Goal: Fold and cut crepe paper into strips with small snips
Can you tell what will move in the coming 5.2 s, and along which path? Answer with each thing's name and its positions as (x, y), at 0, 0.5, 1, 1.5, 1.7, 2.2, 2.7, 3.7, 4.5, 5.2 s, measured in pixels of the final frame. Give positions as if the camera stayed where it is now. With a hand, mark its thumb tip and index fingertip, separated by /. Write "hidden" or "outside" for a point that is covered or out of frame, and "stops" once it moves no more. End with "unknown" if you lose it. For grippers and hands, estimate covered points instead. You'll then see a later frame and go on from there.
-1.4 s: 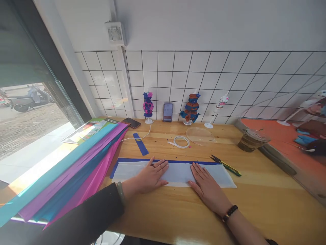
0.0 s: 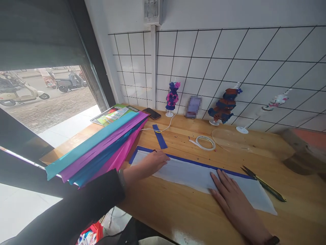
left hand: (168, 162)/(170, 161) (166, 166)/(169, 164) (165, 165)/(170, 164) (162, 176)/(169, 163) (157, 175)/(163, 160) (148, 165)/(150, 155) (147, 158)/(150, 153) (146, 165)/(150, 156) (164, 176)/(169, 162) (164, 175)/(169, 161)
right hand: (211, 193)/(212, 175) (211, 193)/(211, 175) (192, 184)/(192, 167) unknown

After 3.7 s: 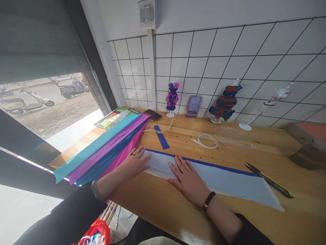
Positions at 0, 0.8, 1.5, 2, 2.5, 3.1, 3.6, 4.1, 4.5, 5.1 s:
left hand: (149, 166)/(152, 156) (168, 175)/(172, 162) (167, 175)/(171, 161) unknown
right hand: (170, 180)/(169, 164) (188, 186)/(186, 166) (248, 195)/(250, 178) (234, 189)/(240, 173) (188, 185)/(190, 166) (247, 193)/(252, 178) (196, 185)/(194, 165) (196, 190)/(195, 169) (219, 192)/(220, 172) (215, 188)/(214, 169)

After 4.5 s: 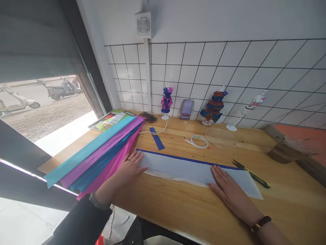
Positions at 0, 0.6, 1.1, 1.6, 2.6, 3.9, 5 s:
white crepe paper strip: (185, 171) (185, 171) (185, 171) (185, 171) (185, 171) (192, 168) (193, 167)
left hand: (147, 168)/(145, 155) (174, 176)/(173, 162) (174, 175)/(172, 161) (184, 178)/(179, 164) (184, 182)/(179, 165) (188, 175)/(189, 177) (187, 175)/(192, 176)
right hand: (210, 187)/(210, 169) (207, 183)/(205, 166) (230, 184)/(233, 171) (201, 184)/(198, 169) (236, 194)/(222, 182) (206, 184)/(202, 182) (217, 176)/(213, 176)

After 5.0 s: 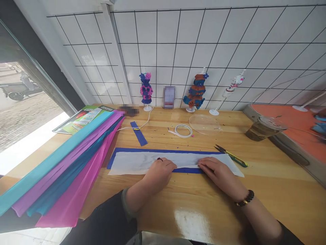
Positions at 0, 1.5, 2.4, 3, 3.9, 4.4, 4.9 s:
white crepe paper strip: (176, 161) (169, 161) (171, 159) (172, 164) stops
left hand: (170, 170)/(175, 171) (120, 157)/(117, 148) (134, 155)/(132, 147) (155, 173)/(149, 157) (143, 167)/(136, 157) (141, 168)/(137, 154) (141, 169)/(136, 154)
right hand: (200, 167)/(196, 167) (223, 165)/(222, 164) (214, 164)/(212, 158) (190, 179)/(185, 162) (189, 180)/(184, 163) (184, 181)/(179, 162) (215, 177)/(216, 160)

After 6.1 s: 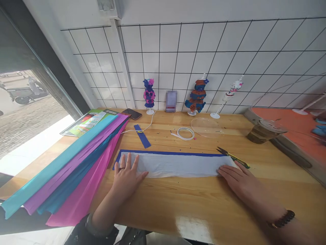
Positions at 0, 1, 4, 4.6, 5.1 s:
white crepe paper strip: (175, 165) (173, 167) (167, 145) stops
dark teal crepe paper strip: (81, 174) (81, 174) (81, 174) (102, 146) (80, 160)
left hand: (145, 172)/(137, 156) (146, 172)/(138, 156) (123, 146)/(131, 141) (100, 151)/(105, 144) (87, 144)/(91, 137)
right hand: (228, 181)/(217, 173) (227, 183)/(219, 177) (212, 151)/(204, 146) (200, 158)/(196, 150) (201, 158)/(197, 151)

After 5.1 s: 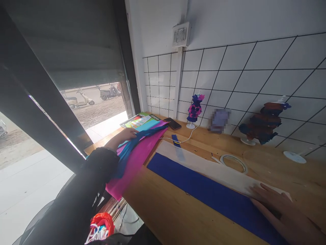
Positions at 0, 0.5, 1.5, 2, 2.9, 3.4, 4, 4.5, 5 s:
light blue crepe paper strip: (143, 127) (143, 127) (143, 127) (118, 142) (130, 118) (214, 174) (205, 197) (204, 195) (203, 194)
purple crepe paper strip: (158, 125) (158, 125) (138, 140) (141, 139) (132, 143) stops
dark teal crepe paper strip: (130, 148) (133, 156) stops
left hand: (136, 137)/(139, 133) (142, 148)/(142, 146) (137, 138)/(135, 142) (139, 142)/(136, 143) (122, 122)/(123, 124) (179, 165)/(183, 165) (185, 195)/(187, 196) (188, 195)/(191, 193) (189, 196)/(192, 195)

